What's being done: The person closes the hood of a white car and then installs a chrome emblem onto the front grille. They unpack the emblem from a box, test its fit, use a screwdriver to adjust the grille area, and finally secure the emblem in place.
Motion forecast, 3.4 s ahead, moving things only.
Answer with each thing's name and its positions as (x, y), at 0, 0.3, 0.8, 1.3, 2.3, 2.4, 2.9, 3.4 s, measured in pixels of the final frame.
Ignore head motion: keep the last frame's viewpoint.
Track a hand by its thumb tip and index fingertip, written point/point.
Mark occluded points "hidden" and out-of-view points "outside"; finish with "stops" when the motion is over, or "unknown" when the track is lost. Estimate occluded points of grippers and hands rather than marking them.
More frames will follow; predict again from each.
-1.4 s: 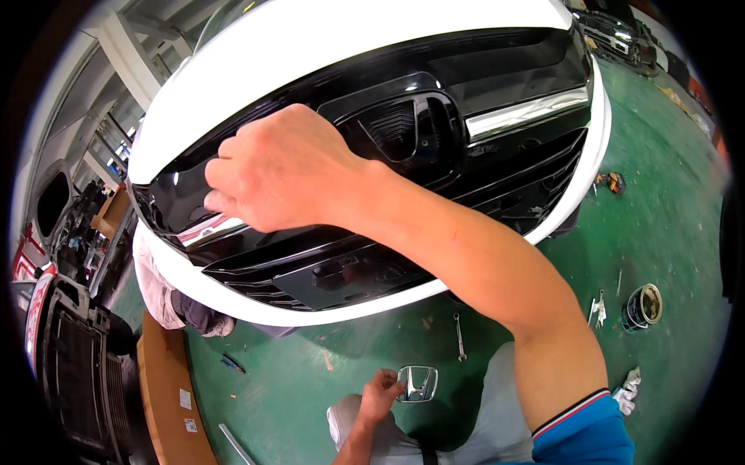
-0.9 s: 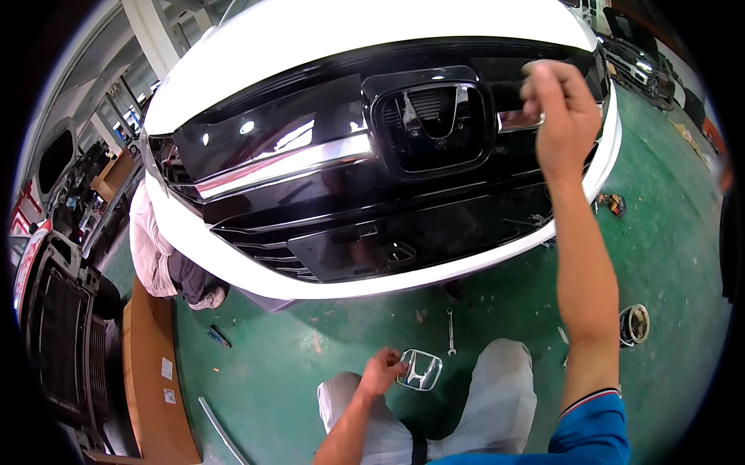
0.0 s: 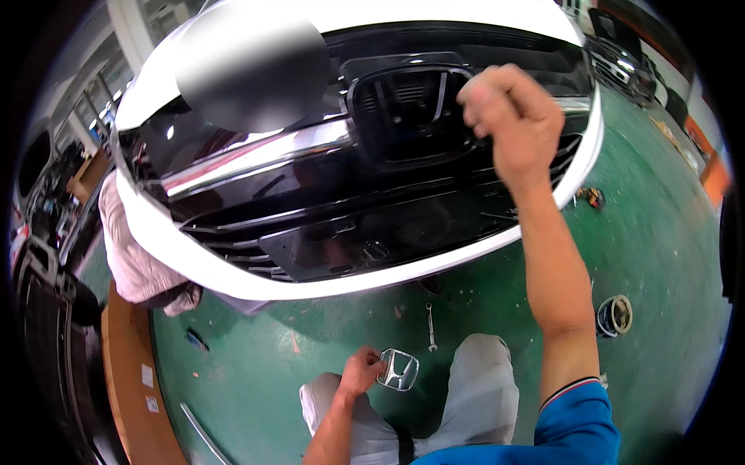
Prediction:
chrome Honda emblem: (397, 370) (408, 368) (405, 423) outside outside outside outside outside
left hand: (383, 364)/(378, 360) (395, 361)/(390, 356) (387, 419)/(381, 415) outside outside outside outside outside
right hand: (465, 89)/(466, 100) (385, 230)/(396, 223) (408, 369)/(399, 341) outside (177, 228)/(177, 216) (178, 227)/(177, 215) (178, 222)/(182, 211) (181, 255)/(186, 248)

